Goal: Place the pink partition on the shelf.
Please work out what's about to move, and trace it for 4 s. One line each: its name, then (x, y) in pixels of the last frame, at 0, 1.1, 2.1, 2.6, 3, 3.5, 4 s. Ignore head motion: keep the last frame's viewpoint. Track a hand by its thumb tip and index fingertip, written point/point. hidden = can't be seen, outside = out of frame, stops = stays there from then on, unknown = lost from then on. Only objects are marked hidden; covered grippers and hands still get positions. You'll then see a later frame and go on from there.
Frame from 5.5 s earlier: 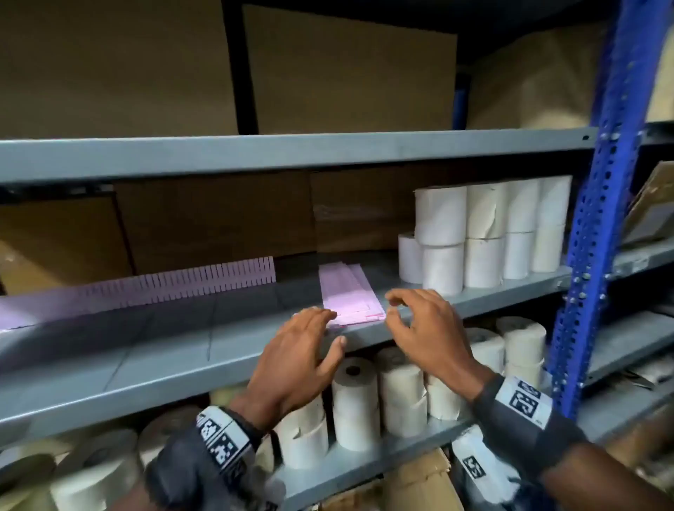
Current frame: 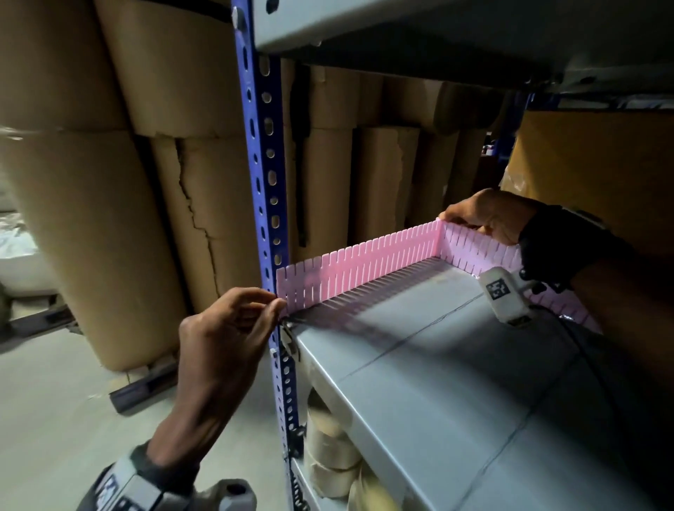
pink slotted partition strip: (363, 263) (367, 266) (385, 254) stops
left hand: (287, 317)/(279, 301) (289, 310)/(288, 262) (243, 341)/(242, 282) outside/(210, 499) unknown
right hand: (438, 216)/(441, 230) (434, 216)/(450, 229) (445, 184)/(466, 200) (457, 335)/(510, 387) unknown

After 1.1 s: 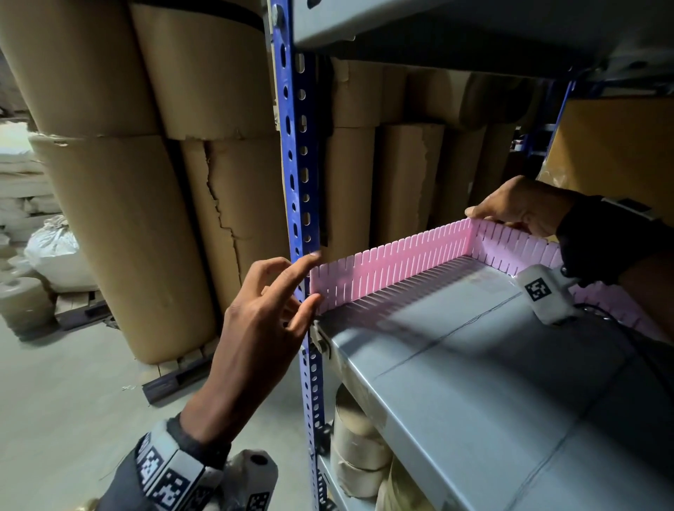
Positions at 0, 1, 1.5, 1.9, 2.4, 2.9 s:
pink slotted partition strip: (395, 263) (413, 251) stops
left hand: (320, 306)/(319, 257) (278, 336)/(276, 277) outside/(251, 491) unknown
right hand: (465, 212)/(482, 225) (480, 177)/(503, 193) (507, 332)/(569, 389) unknown

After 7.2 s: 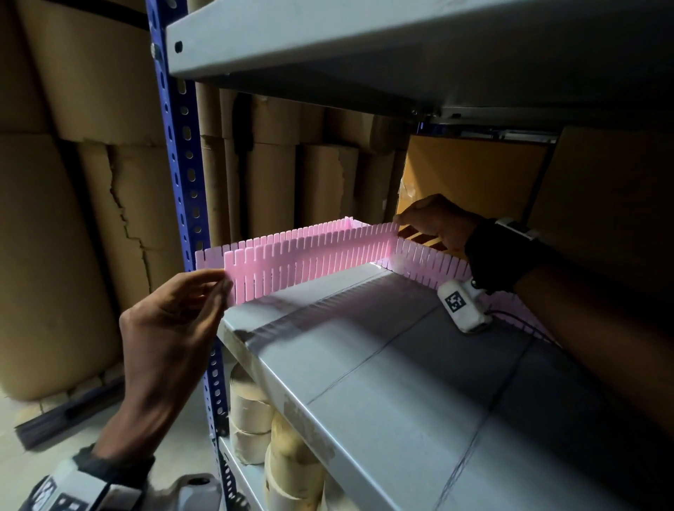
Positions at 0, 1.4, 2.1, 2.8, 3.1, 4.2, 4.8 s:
pink slotted partition strip: (314, 259) (322, 278) (321, 277) (330, 272) stops
left hand: (234, 294)/(227, 270) (238, 338)/(241, 326) (234, 341)/(236, 332) (275, 445)/(276, 402) outside unknown
right hand: (391, 217)/(396, 226) (380, 231)/(393, 236) (383, 229)/(394, 242) (445, 454)/(482, 412) unknown

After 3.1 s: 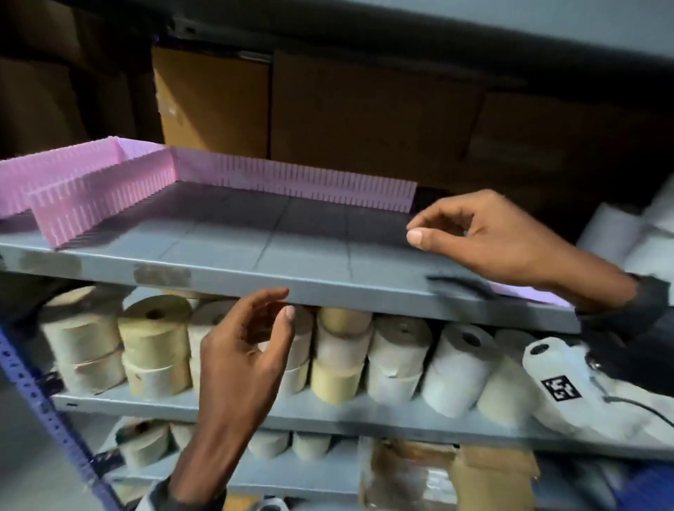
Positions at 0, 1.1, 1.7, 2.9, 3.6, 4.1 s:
pink slotted partition strip: (530, 294) (525, 254) (483, 247) (249, 159) (195, 153) (182, 156)
left hand: (289, 312)/(290, 296) (561, 291)/(527, 274) (413, 265)/(431, 253) (73, 192)/(52, 168) (126, 173)/(120, 159) (132, 176)/(118, 162)
right hand: (405, 236)/(406, 237) (546, 267)/(527, 265) (565, 247)/(556, 236) (360, 95)/(354, 120) (258, 107)/(257, 121) (231, 107)/(235, 118)

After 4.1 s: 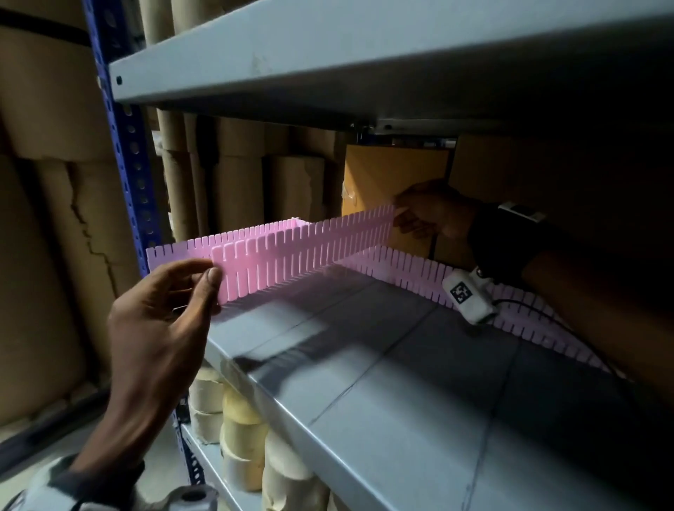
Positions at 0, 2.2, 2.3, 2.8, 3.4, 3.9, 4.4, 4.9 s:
pink slotted partition strip: (307, 250) (314, 293) stops
left hand: (220, 278)/(216, 262) (245, 350)/(244, 346) (242, 357)/(243, 358) (239, 359)/(240, 355) (228, 384)/(226, 353) outside unknown
right hand: (388, 198)/(392, 208) (377, 237)/(398, 248) (375, 240)/(397, 250) (371, 243)/(384, 247) (372, 216)/(382, 227) (474, 343)/(506, 367) unknown

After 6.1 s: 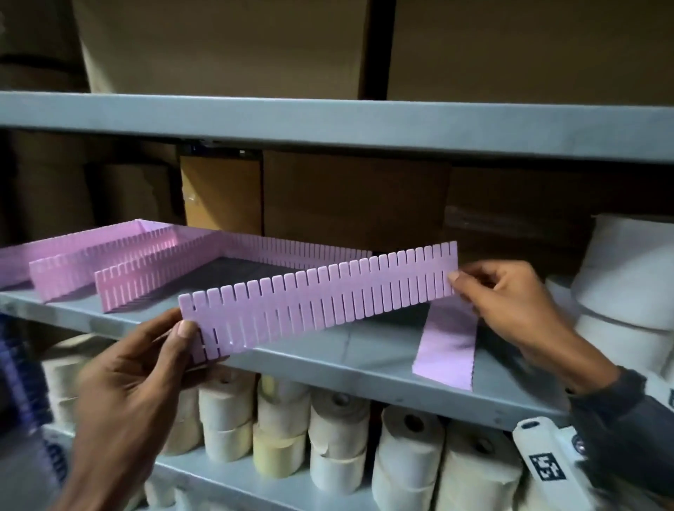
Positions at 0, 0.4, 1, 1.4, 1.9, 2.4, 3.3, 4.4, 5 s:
pink slotted partition strip: (326, 298) (219, 256) (198, 235) (209, 234) (205, 245) (209, 246) (222, 274) (220, 273) (196, 279)
right hand: (450, 273)/(445, 274) (353, 221)/(352, 222) (283, 184)/(281, 194) (268, 198)/(270, 209) (263, 204)/(266, 213) (261, 213)/(265, 222) (261, 234)/(271, 240) (262, 235)/(270, 238) (273, 242)/(282, 244)

